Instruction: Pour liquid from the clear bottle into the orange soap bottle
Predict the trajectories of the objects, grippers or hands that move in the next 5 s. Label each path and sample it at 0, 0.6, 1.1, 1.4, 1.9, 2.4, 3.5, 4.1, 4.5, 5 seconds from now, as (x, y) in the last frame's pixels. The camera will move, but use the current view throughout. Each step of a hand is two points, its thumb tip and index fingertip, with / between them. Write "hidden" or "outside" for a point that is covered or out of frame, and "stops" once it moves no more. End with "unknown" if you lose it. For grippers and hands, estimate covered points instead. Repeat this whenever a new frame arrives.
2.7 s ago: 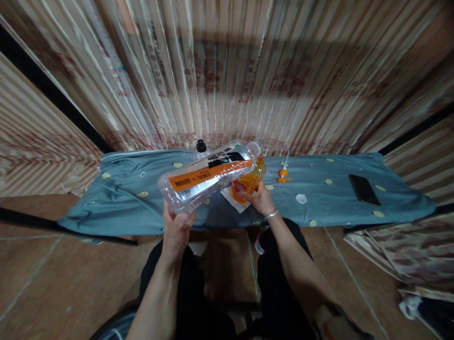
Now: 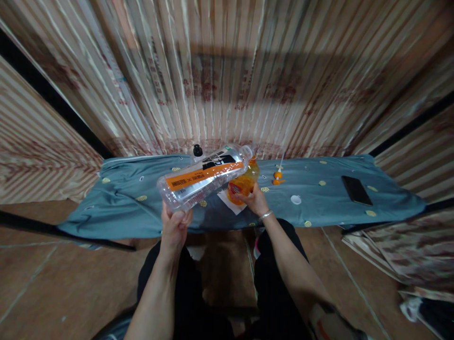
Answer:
left hand: (184, 212)/(179, 203) (183, 212)/(179, 201) (182, 210)/(179, 203) (182, 209)/(179, 208) (183, 208)/(182, 209) (182, 209)/(183, 210) (181, 210)/(181, 217) (183, 211)/(183, 217) (184, 209)/(184, 212) (183, 209)/(186, 213)

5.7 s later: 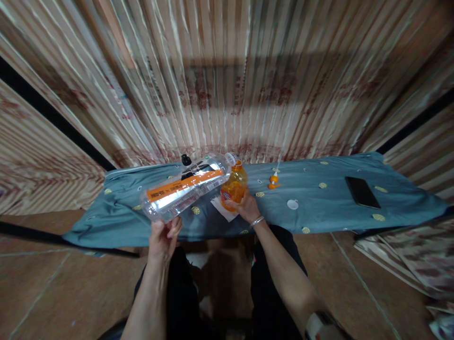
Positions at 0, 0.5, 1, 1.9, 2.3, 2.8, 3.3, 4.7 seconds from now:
left hand: (161, 221)/(172, 212) (160, 223)/(171, 210) (161, 222)/(169, 201) (161, 222)/(170, 202) (161, 222)/(170, 202) (161, 221)/(170, 203) stops

